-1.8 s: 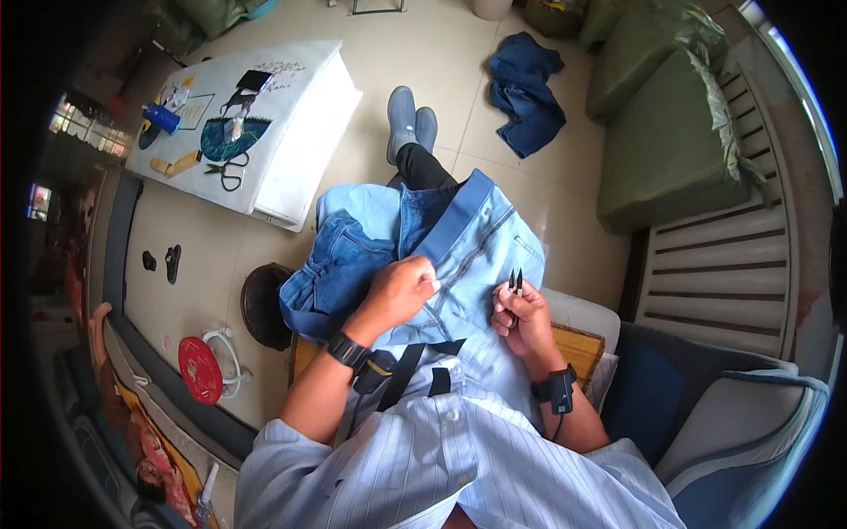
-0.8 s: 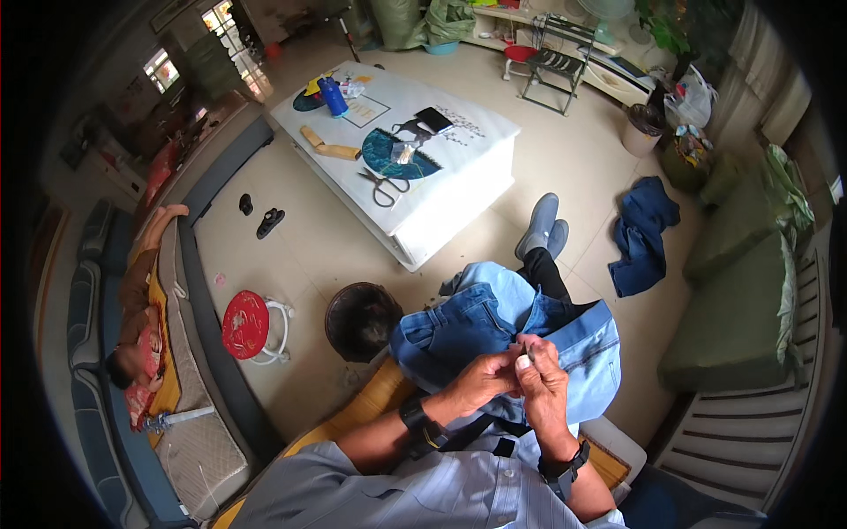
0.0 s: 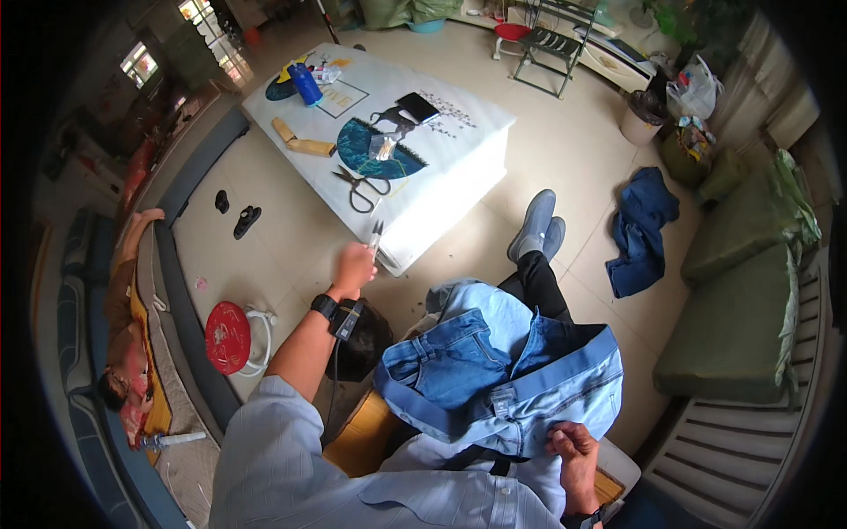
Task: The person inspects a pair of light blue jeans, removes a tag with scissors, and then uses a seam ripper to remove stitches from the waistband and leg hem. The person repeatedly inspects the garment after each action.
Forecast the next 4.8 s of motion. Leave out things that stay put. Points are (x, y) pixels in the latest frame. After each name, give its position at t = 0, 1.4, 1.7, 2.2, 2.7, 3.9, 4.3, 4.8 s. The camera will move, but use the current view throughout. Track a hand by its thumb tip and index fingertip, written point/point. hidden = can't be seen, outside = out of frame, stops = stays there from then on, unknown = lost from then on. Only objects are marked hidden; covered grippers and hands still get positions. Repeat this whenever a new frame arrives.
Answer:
light blue jeans: (500, 368) (521, 368) (533, 376) (517, 385) (629, 348) (586, 296) (593, 288) (678, 221)
small thread snips: (376, 239) (366, 223) stops
left hand: (372, 249)/(372, 248) (414, 418)/(425, 392) (423, 447)/(439, 429) (426, 478)/(453, 447) (515, 405)/(536, 362) (516, 303)/(517, 292) (508, 298)/(507, 292) (636, 124)/(637, 121)
right hand: (558, 434)/(555, 429) (611, 434)/(617, 429) (659, 396)/(661, 387) (592, 422)/(614, 388) (765, 380)/(774, 359) (666, 236)/(662, 234) (681, 215)/(675, 214) (818, 202)/(806, 177)

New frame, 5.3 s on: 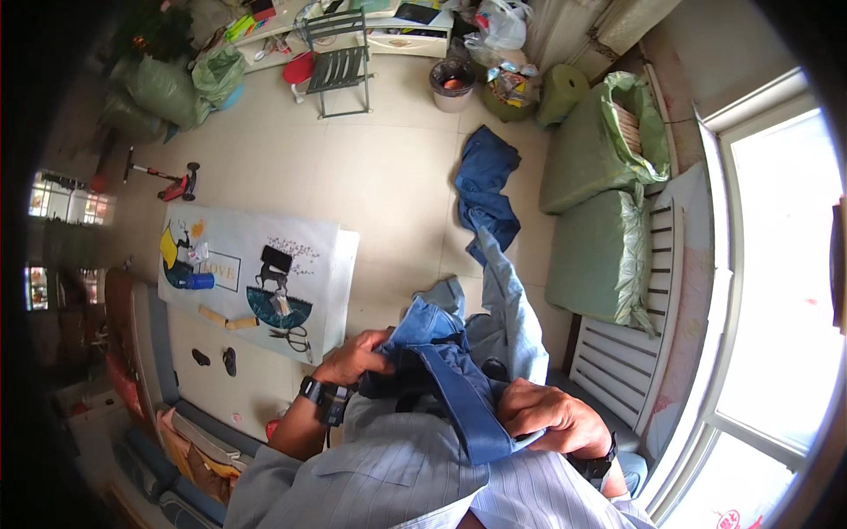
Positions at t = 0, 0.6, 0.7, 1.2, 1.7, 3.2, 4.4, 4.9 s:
light blue jeans: (463, 364) (476, 337) (476, 323) (481, 279) (467, 291) (474, 238) (470, 239) (472, 227)
left hand: (390, 369)/(412, 345) (427, 334)/(429, 320) (429, 333)/(430, 329) (473, 314)/(477, 303) (431, 294)/(433, 272) (331, 283)/(333, 273) (303, 236)/(307, 216) (257, 239)/(260, 199)
right hand: (526, 452)/(510, 444) (561, 350)/(562, 341) (579, 299)/(578, 287) (478, 290)/(494, 271) (495, 319)/(481, 310) (614, 200)/(596, 187) (667, 143)/(650, 133) (676, 127)/(659, 118)

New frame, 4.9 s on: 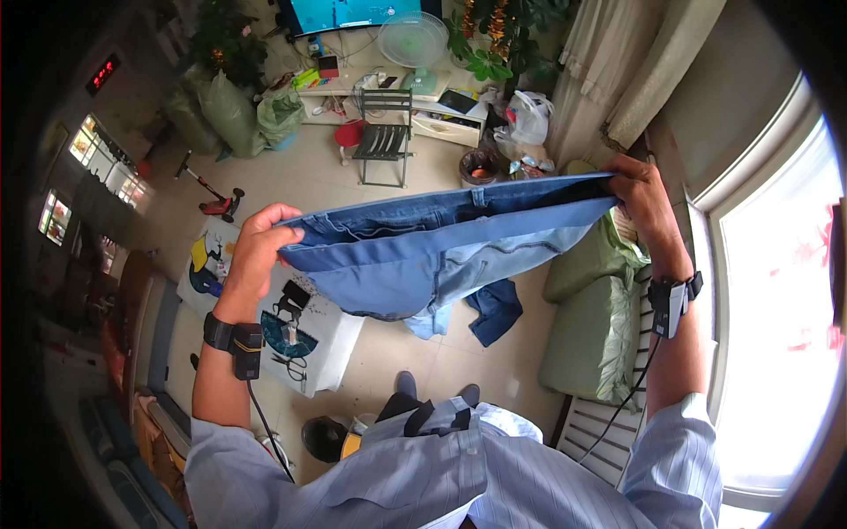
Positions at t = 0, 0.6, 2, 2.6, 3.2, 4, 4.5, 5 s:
light blue jeans: (437, 251) (432, 252) (458, 258) (448, 307) (396, 332) (378, 273) stops
left hand: (295, 231)/(304, 209) (312, 232)/(322, 228) (330, 240)/(334, 217) (317, 318)/(335, 303) (314, 273)/(313, 257) (331, 184)/(335, 174) (335, 180)/(342, 169) (344, 184)/(349, 173)
right hand: (613, 185)/(601, 180) (618, 183)/(607, 180) (610, 224)/(600, 210) (597, 324)/(592, 303) (492, 436)/(484, 421) (361, 413)/(356, 406) (350, 416)/(344, 408) (352, 421)/(347, 411)

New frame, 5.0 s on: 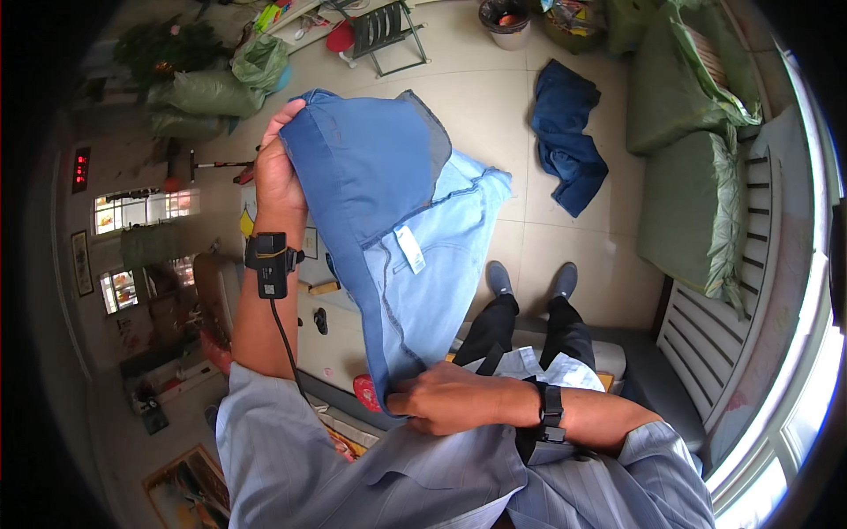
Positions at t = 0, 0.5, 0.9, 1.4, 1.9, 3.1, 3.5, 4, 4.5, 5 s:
light blue jeans: (386, 225) (389, 222) (407, 237) (484, 292) (526, 243) (577, 184) (556, 228) (636, 122) (560, 280) (635, 144)
left hand: (296, 123)/(297, 105) (281, 139)/(283, 120) (291, 196)/(292, 176) (438, 288)/(454, 245) (536, 275)/(524, 238) (438, 316)/(442, 312) (448, 326)/(451, 324) (454, 317)/(458, 315) (466, 317)/(470, 315) (506, 277)/(518, 286)
right hand: (415, 420)/(407, 408) (426, 410)/(422, 400) (491, 369)/(486, 358) (452, 284)/(457, 238) (532, 279)/(563, 238) (665, 216)/(659, 162) (574, 346)/(566, 330) (730, 150)/(723, 101) (589, 292)/(579, 276) (720, 185)/(713, 140)

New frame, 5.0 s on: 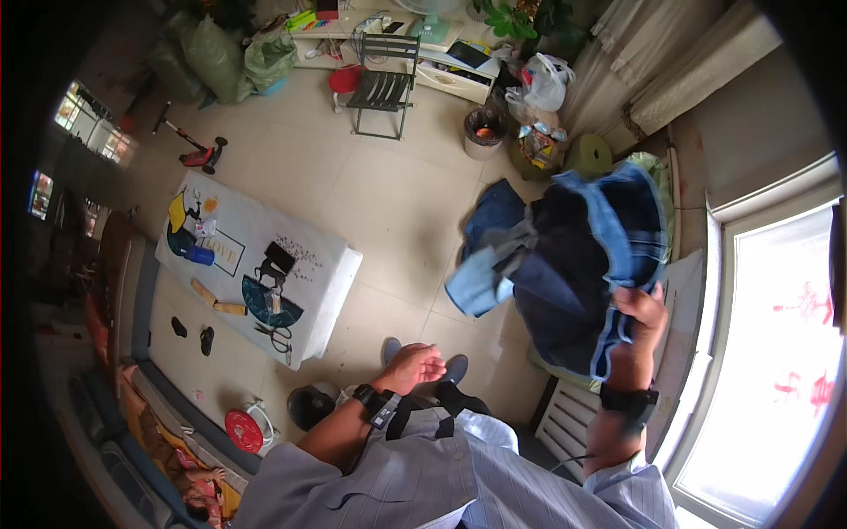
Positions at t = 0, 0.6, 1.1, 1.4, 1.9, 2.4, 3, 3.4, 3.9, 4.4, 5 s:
light blue jeans: (576, 264) (626, 383) (553, 339) (536, 339) (524, 346) (566, 354) (592, 363) (601, 363) (585, 346) (585, 349) (579, 361)
left hand: (431, 346)/(437, 356) (452, 277)/(461, 269) (394, 285)/(405, 254) (356, 287)/(372, 252) (326, 297)/(342, 257) (410, 329)/(425, 322) (535, 415)/(546, 388) (558, 399)/(540, 395) (537, 402)/(531, 394) (529, 402)/(524, 401) (527, 402)/(522, 402)
right hand: (623, 294)/(625, 269) (697, 446)/(709, 435) (651, 391)/(654, 383) (651, 393)/(637, 376) (640, 388)/(627, 369) (615, 357)/(609, 365) (621, 366)/(592, 343) (624, 362)/(598, 330) (614, 357)/(593, 321) (610, 356)/(587, 318) (598, 363)/(575, 316)

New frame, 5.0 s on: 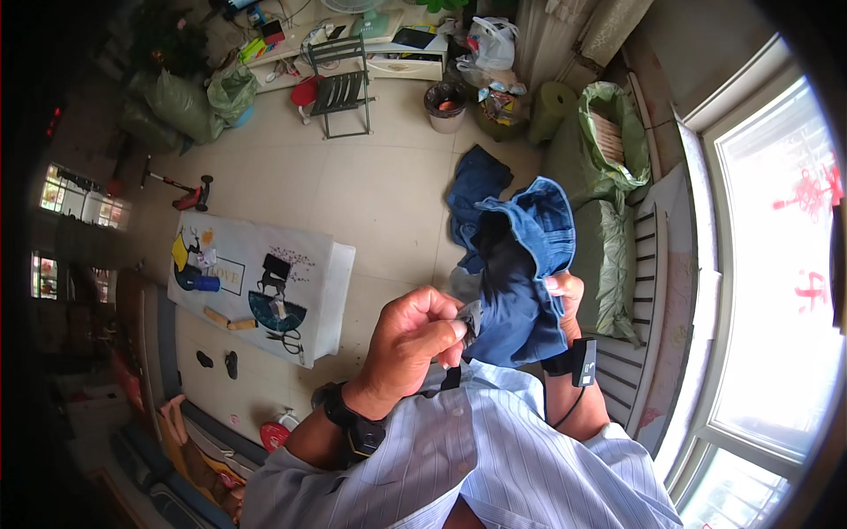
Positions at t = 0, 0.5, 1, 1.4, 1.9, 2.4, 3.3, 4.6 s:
light blue jeans: (519, 280) (472, 296) (456, 310) (459, 305) (463, 291) (429, 315) (375, 402) (405, 406)
left hand: (457, 328)/(451, 327) (466, 318)/(472, 295) (461, 318)/(464, 308) (456, 324)/(451, 310) (433, 305)/(425, 303) (413, 285)/(399, 281) (384, 356)/(379, 353) (407, 369)/(410, 367)
right hand: (551, 283)/(518, 241) (486, 297)/(464, 278) (471, 313)/(456, 317) (479, 316)/(468, 300) (488, 283)/(471, 282) (444, 291)/(425, 299) (424, 357)/(423, 350) (444, 366)/(435, 350)

